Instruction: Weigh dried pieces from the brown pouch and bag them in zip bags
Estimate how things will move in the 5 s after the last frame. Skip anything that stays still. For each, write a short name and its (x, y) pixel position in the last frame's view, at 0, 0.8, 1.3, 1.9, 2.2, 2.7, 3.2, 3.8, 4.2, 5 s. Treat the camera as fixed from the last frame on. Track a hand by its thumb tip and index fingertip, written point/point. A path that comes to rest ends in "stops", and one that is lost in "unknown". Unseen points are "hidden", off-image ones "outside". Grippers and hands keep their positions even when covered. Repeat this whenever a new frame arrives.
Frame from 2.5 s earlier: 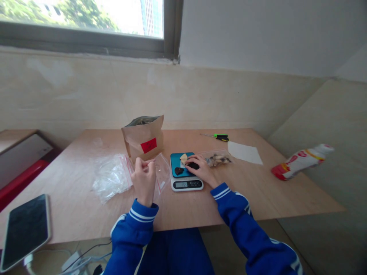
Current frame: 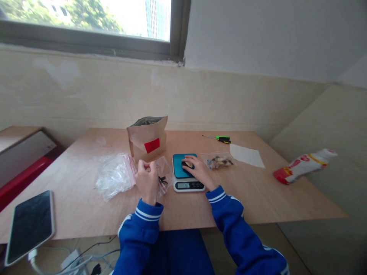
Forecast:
clear zip bag with red seal: (162, 176) (160, 176) (170, 174) (180, 192) (181, 194) (182, 196) (180, 198) (182, 199) (183, 202) (175, 198)
bunch of tan and dark dried pieces: (162, 182) (159, 180) (170, 180) (180, 199) (181, 202) (182, 202) (180, 204) (186, 204) (186, 207) (176, 202)
left hand: (151, 163)/(150, 169) (145, 163)/(147, 167) (153, 170)/(158, 168) (157, 178)/(161, 171) (157, 182)/(162, 180) (155, 187)/(155, 188) (153, 186)/(153, 186) (163, 190)/(164, 189) (167, 195)/(165, 191) (161, 187)/(158, 190)
right hand: (183, 166)/(182, 161) (166, 191)/(172, 161) (180, 178)/(183, 162) (202, 186)/(190, 175) (207, 185)/(201, 185) (214, 186)/(206, 185) (209, 187)/(204, 187) (202, 187)/(197, 190) (205, 186)/(200, 191) (189, 188)/(188, 190)

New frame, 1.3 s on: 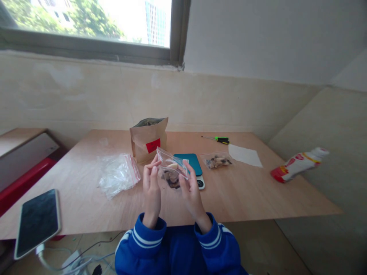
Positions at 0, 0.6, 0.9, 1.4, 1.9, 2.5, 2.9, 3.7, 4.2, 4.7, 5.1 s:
clear zip bag with red seal: (171, 171) (180, 189) (181, 190) (183, 192) (181, 193) (183, 195) (183, 197) (176, 195) (171, 198) (171, 198) (172, 200)
bunch of tan and dark dried pieces: (171, 176) (180, 194) (181, 196) (183, 195) (181, 197) (186, 197) (186, 200) (177, 196) (172, 201) (170, 202) (173, 204)
left hand: (156, 167)/(160, 166) (159, 175)/(162, 169) (159, 179)/(163, 178) (157, 183)/(157, 185) (155, 182)/(155, 182) (165, 186)/(165, 186) (168, 192)/(166, 188) (162, 184)/(159, 186) (160, 185)/(158, 188) (162, 187)/(160, 188) (165, 188)/(166, 190)
right hand: (180, 175)/(184, 161) (201, 182)/(190, 173) (206, 181)/(200, 182) (213, 182)/(205, 182) (208, 183)/(203, 183) (201, 183)/(197, 186) (204, 182)/(199, 187) (189, 185)/(188, 187) (180, 189)/(179, 192) (175, 191)/(175, 189) (183, 188)/(176, 195)

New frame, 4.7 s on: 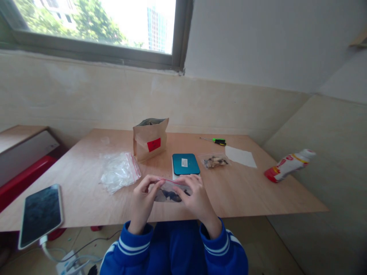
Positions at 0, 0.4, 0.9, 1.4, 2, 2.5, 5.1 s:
brown paper pouch with red label: (151, 139) (151, 139) (151, 139) (151, 139) (151, 139) (151, 139) (150, 151)
clear zip bag with red seal: (171, 192) (172, 194) (173, 195) (172, 193) (170, 194) (165, 195) (218, 163)
bunch of tan and dark dried pieces: (170, 196) (173, 197) (174, 197) (172, 197) (170, 197) (166, 198) (219, 166)
left hand: (163, 181)/(161, 183) (166, 182)/(166, 185) (170, 184)/(172, 186) (163, 181)/(164, 185) (154, 179)/(156, 186) (145, 178)/(147, 186) (148, 166)/(154, 162)
right hand: (175, 186)/(175, 184) (183, 183)/(176, 189) (179, 182)/(174, 190) (176, 182)/(173, 187) (181, 182)/(178, 189) (184, 186)/(183, 191) unknown

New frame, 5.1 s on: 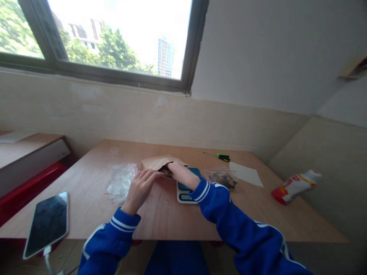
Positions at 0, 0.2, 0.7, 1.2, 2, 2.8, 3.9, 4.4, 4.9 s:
few pale dried slices: hidden (168, 171) (195, 166) (191, 172) (187, 174) (190, 171) hidden (191, 171) (191, 171)

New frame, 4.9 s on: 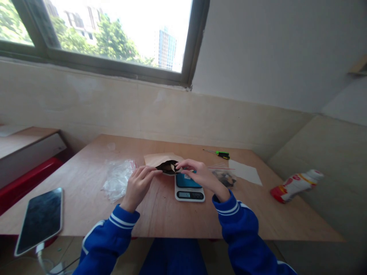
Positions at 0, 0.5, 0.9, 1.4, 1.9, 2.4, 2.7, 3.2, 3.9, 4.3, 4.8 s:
brown paper pouch with red label: (162, 162) (164, 162) (165, 161) (162, 164) (161, 164) (162, 164) (161, 163) (165, 164) (154, 163) (154, 164) (153, 166)
few pale dried slices: (174, 167) (188, 177) stops
brown dried piece: hidden hidden hidden hidden hidden (176, 173) (179, 170) (191, 160) (181, 168) hidden hidden
left hand: (153, 174)/(160, 171) (152, 173)/(158, 170) (153, 174)/(159, 171) (159, 182)/(165, 178) (154, 180)/(163, 176) (156, 178)/(163, 175) (155, 177)/(162, 174) (152, 175)/(159, 172) (135, 166)/(142, 163) (143, 169)/(150, 166) (151, 182)/(161, 178)
right hand: (183, 170)/(179, 168) (194, 179)/(193, 176) (196, 171)/(189, 171) (158, 169)/(156, 164) (163, 173)/(158, 170) (171, 178)/(165, 175) (173, 176)/(169, 174) (191, 154)/(193, 153) (180, 160)/(182, 160) (170, 163)/(160, 168) unknown

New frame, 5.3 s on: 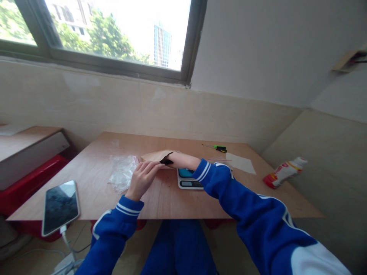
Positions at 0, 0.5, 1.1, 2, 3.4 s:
brown paper pouch with red label: (158, 157) (164, 153) (159, 144) (163, 144) (157, 144)
brown dried piece: hidden (190, 141) (198, 164) (199, 167) hidden
left hand: (156, 169)/(163, 165) (156, 156)/(158, 154) (149, 135)/(149, 132) (153, 144)/(150, 131) (140, 179)/(139, 184)
right hand: (165, 166)/(161, 166) (191, 144)/(188, 143) (197, 168)/(198, 169) (214, 188)/(209, 188) (164, 128)/(160, 131)

